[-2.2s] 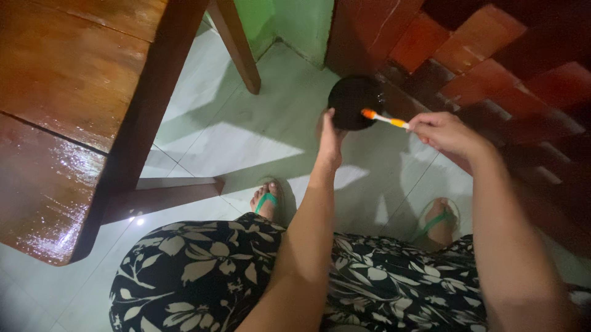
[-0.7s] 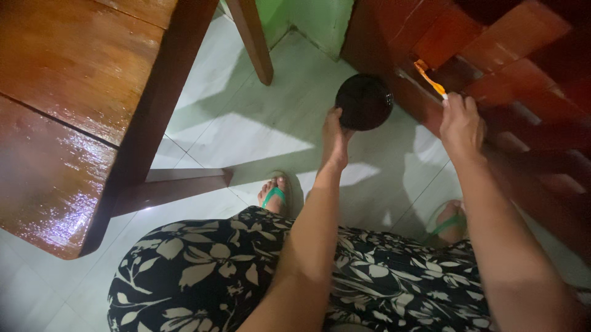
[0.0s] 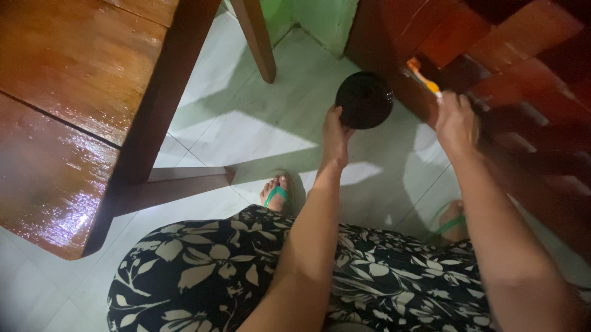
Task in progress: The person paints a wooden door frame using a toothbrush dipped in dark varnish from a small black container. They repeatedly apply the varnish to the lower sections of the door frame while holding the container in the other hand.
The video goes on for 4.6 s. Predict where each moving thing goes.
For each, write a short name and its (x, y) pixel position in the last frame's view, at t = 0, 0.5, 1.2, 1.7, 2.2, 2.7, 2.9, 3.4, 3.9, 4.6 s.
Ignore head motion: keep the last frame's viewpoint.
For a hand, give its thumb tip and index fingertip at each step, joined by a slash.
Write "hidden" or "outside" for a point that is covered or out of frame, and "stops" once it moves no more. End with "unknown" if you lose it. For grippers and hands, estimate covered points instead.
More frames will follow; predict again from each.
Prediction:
orange and white toothbrush: (428, 82) (426, 87) (427, 92) (423, 80) (420, 83) (433, 81) (425, 90) (420, 88) (435, 105) (413, 92)
right hand: (440, 101)/(443, 97) (438, 101)/(442, 102) (439, 107)/(443, 107) (435, 96)/(439, 94) (432, 98)/(437, 98) (440, 100)/(443, 96) (435, 105)/(439, 104) (430, 105)/(434, 106) (443, 119)/(445, 119) (425, 108)/(421, 107)

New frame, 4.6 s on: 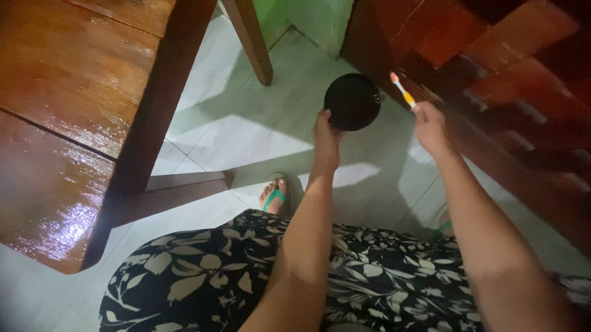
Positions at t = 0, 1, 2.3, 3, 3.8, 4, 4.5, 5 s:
small round black container: (352, 102) (365, 117) (346, 110) (349, 110) (351, 110) (352, 110) (352, 110) (360, 109)
orange and white toothbrush: (405, 94) (391, 128) (410, 92) (407, 102) (423, 115) (408, 106) (422, 111) (431, 122)
left hand: (325, 114)/(331, 105) (338, 124)/(346, 120) (321, 120)/(324, 113) (323, 118)/(327, 113) (325, 117)/(329, 111) (325, 118)/(331, 111) (326, 117)/(334, 110) (334, 116)/(333, 113)
right hand: (417, 109)/(414, 109) (403, 138)/(408, 149) (418, 105)/(424, 106) (415, 116)/(420, 119) (425, 130)/(429, 132) (415, 122)/(420, 123) (428, 125)/(433, 127) (437, 137)/(442, 137)

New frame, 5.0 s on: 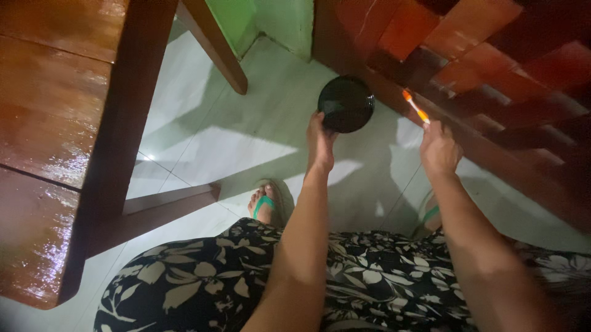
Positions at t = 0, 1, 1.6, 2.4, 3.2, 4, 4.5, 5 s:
small round black container: (346, 104) (327, 105) (334, 117) (320, 120) (324, 115) (323, 114) (320, 114) (321, 109)
orange and white toothbrush: (419, 111) (409, 119) (377, 118) (403, 105) (387, 99) (383, 109) (383, 107) (369, 111)
left hand: (320, 114)/(319, 110) (303, 119)/(308, 113) (308, 127)/(314, 119) (297, 130)/(301, 124) (299, 125)/(304, 120) (299, 124)/(306, 119) (296, 125)/(301, 120) (301, 124)/(303, 119)
right hand: (426, 126)/(432, 125) (416, 135)/(421, 132) (390, 133)/(390, 129) (410, 120)/(414, 118) (396, 113)/(400, 113) (396, 121)/(401, 122) (390, 120)/(394, 121) (378, 125)/(379, 124)

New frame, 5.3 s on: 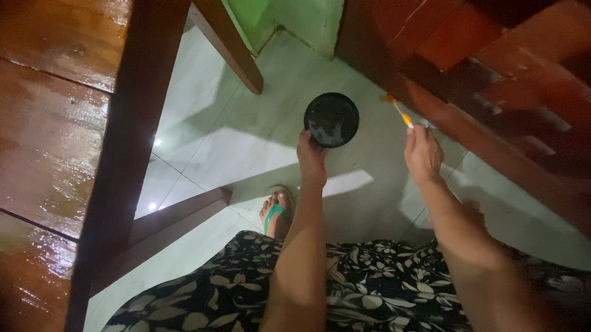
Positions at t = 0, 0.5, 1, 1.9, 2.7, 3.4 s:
small round black container: (331, 120) (336, 118) (339, 120) (367, 119) (381, 121) (383, 125)
orange and white toothbrush: (404, 115) (411, 95) (423, 116) (453, 131) (462, 133) (462, 132)
left hand: (306, 133)/(314, 128) (309, 131)/(316, 124) (313, 130)/(321, 122) (339, 126)/(343, 117) (351, 129)/(357, 121) (354, 129)/(362, 122)
right hand: (410, 129)/(415, 129) (419, 111)/(423, 109) (429, 134)/(434, 130) (464, 146)/(467, 143) (475, 150)/(478, 148) (475, 148)/(477, 148)

